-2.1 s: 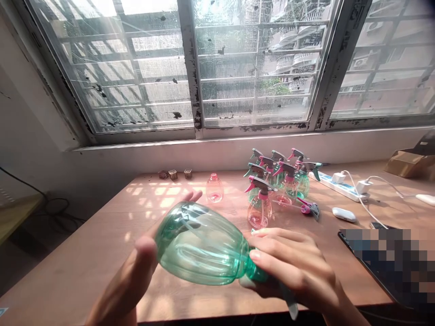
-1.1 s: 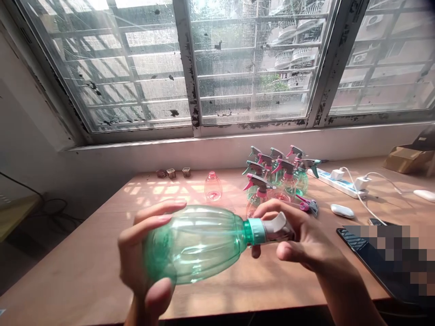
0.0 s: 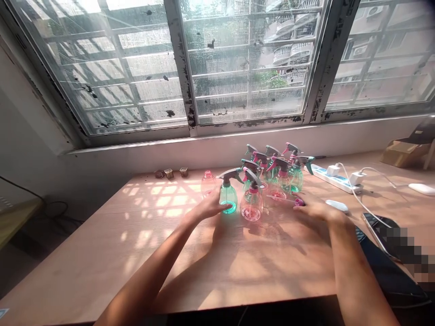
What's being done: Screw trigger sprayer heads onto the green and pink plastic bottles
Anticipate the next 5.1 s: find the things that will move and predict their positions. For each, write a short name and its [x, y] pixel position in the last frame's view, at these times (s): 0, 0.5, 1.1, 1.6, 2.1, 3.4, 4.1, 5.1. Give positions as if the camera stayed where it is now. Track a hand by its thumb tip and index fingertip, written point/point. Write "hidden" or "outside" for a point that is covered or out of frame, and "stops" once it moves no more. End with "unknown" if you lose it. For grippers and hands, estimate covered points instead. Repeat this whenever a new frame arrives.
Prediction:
pink plastic bottle: [208, 184] [209, 183] [216, 186] [224, 203] [201, 204] [177, 213] [166, 217] hidden
pink and grey trigger sprayer head: [300, 204] [302, 205] [319, 162] [324, 156] hidden hidden hidden hidden
left hand: [232, 201]/[231, 189] [215, 190]/[209, 178] [215, 195]/[209, 181] [225, 217]/[220, 197] [213, 222]/[209, 201] [213, 227]/[188, 183] [207, 219]/[191, 184] [198, 221]/[188, 185]
right hand: [293, 206]/[289, 199] [299, 210]/[297, 206] [310, 177]/[312, 168] [311, 176]/[321, 160] unknown

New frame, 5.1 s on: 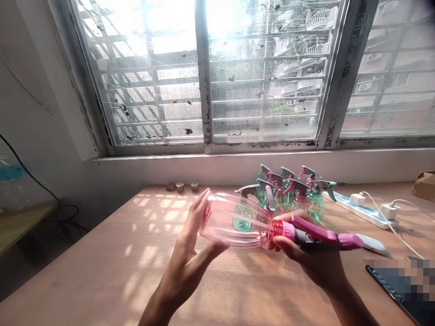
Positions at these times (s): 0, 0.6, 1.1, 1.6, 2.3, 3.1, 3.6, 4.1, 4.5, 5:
pink plastic bottle: [234, 220] [233, 221] [233, 216] [237, 211] [240, 209] [241, 219] [243, 225] [238, 231] [244, 217] [235, 213]
pink and grey trigger sprayer head: [318, 238] [315, 237] [309, 236] [309, 221] [308, 215] [313, 245] [317, 265] [307, 279] [327, 232] [308, 238]
left hand: [222, 236]/[211, 196] [224, 240]/[208, 196] [221, 235]/[210, 201] [219, 228]/[207, 204] [219, 227]/[209, 205] [215, 220]/[217, 215] [218, 216]/[223, 222] [214, 213]/[222, 225] [220, 218]/[224, 206] [223, 227]/[212, 201]
right hand: [271, 236]/[276, 230] [269, 234]/[276, 231] [268, 234]/[273, 229] [276, 221]/[269, 233] [282, 216]/[272, 224] [278, 241]/[278, 223] [283, 260]/[281, 231] [286, 252]/[271, 241] [280, 231]/[282, 225] [270, 236]/[276, 224]

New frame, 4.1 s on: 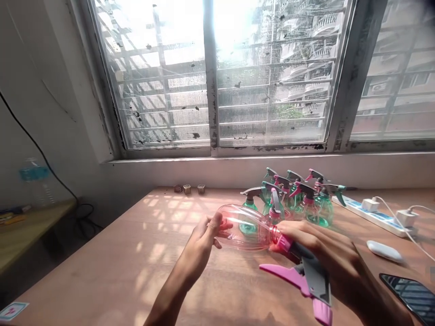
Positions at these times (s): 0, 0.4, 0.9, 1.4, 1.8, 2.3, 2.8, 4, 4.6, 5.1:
pink plastic bottle: [243, 228] [249, 215] [240, 211] [242, 209] [246, 205] [240, 213] [242, 214] [235, 223] [244, 207] [243, 208]
pink and grey trigger sprayer head: [309, 274] [330, 231] [312, 236] [315, 219] [323, 220] [307, 252] [305, 249] [296, 269] [331, 239] [320, 217]
left hand: [221, 211]/[228, 224] [226, 215]/[230, 205] [229, 223]/[218, 200] [237, 228]/[219, 199] [234, 224]/[222, 196] [228, 211]/[221, 207] [228, 209]/[224, 207] [220, 206]/[221, 217] [244, 233]/[219, 186] [239, 239]/[217, 188]
right hand: [290, 249]/[274, 238] [284, 229]/[286, 224] [274, 233]/[280, 222] [279, 225]/[280, 224] [282, 222]/[284, 218] [274, 246]/[277, 227] [271, 239]/[276, 225] [277, 244]/[265, 236] [284, 233]/[289, 217] [284, 223]/[283, 219]

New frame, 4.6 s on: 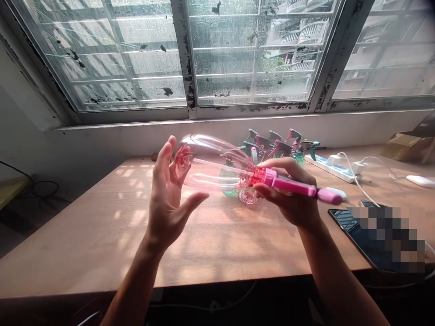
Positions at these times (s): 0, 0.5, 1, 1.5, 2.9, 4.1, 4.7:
pink plastic bottle: [213, 164] [213, 166] [213, 178] [209, 177] [213, 173] [216, 171] [212, 168]
pink and grey trigger sprayer head: [297, 187] [291, 167] [293, 190] [282, 197] [279, 164] [290, 202] [265, 170]
left hand: [212, 191]/[182, 142] [210, 197]/[178, 144] [208, 200]/[192, 153] [198, 186]/[199, 156] [212, 198]/[186, 146] [146, 186]/[173, 145] [222, 197]/[191, 155]
right hand: [254, 187]/[260, 171] [255, 177]/[255, 174] [251, 197]/[257, 180] [247, 198]/[254, 179] [252, 175]/[253, 182] [246, 197]/[258, 183] [252, 162]/[250, 184]

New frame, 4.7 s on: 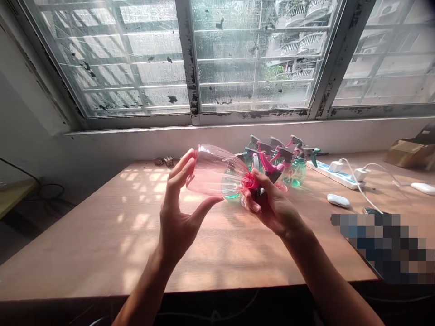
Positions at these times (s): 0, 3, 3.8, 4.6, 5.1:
pink plastic bottle: [215, 173] [275, 191] stops
pink and grey trigger sprayer head: [266, 176] [276, 165] stops
left hand: [225, 202]/[196, 162] [203, 244]/[204, 216] [211, 244]/[208, 216] [206, 245]/[207, 223] [206, 244]/[207, 224]
right hand: [253, 169]/[252, 189] [258, 247]/[270, 215] [254, 251]/[263, 218] [249, 240]/[259, 221] [249, 240]/[259, 220]

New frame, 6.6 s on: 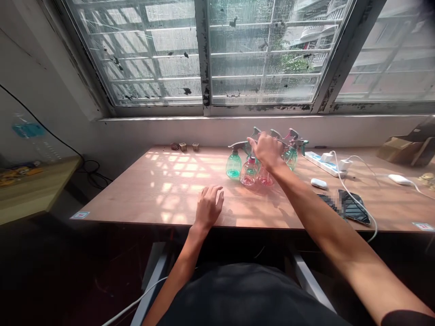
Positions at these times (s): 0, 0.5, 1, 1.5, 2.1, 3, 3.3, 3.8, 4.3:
pink plastic bottle: [265, 177] [265, 177] [265, 177] [265, 177] [265, 177] [263, 164] [243, 197] [212, 206] [186, 214]
pink and grey trigger sprayer head: [268, 152] [268, 152] [268, 152] [268, 152] [268, 152] [278, 150] [278, 183] [280, 193] [281, 200]
pink plastic bottle: [249, 173] [228, 194] [223, 243] [228, 263] [207, 210] [191, 174] stops
pink and grey trigger sprayer head: [254, 150] [240, 178] [237, 205] [258, 238] [283, 190] [276, 175] stops
left hand: [226, 195]/[223, 188] [248, 202]/[228, 179] [251, 234]/[247, 231] [263, 261]/[260, 259] [211, 181]/[209, 186] [233, 179]/[218, 161] [248, 199]/[238, 174] unknown
right hand: [248, 139]/[259, 141] [242, 163]/[239, 171] [235, 205]/[229, 202] [268, 240]/[253, 229] [293, 194]/[289, 198] [269, 147]/[273, 151] [268, 173]/[268, 178] unknown

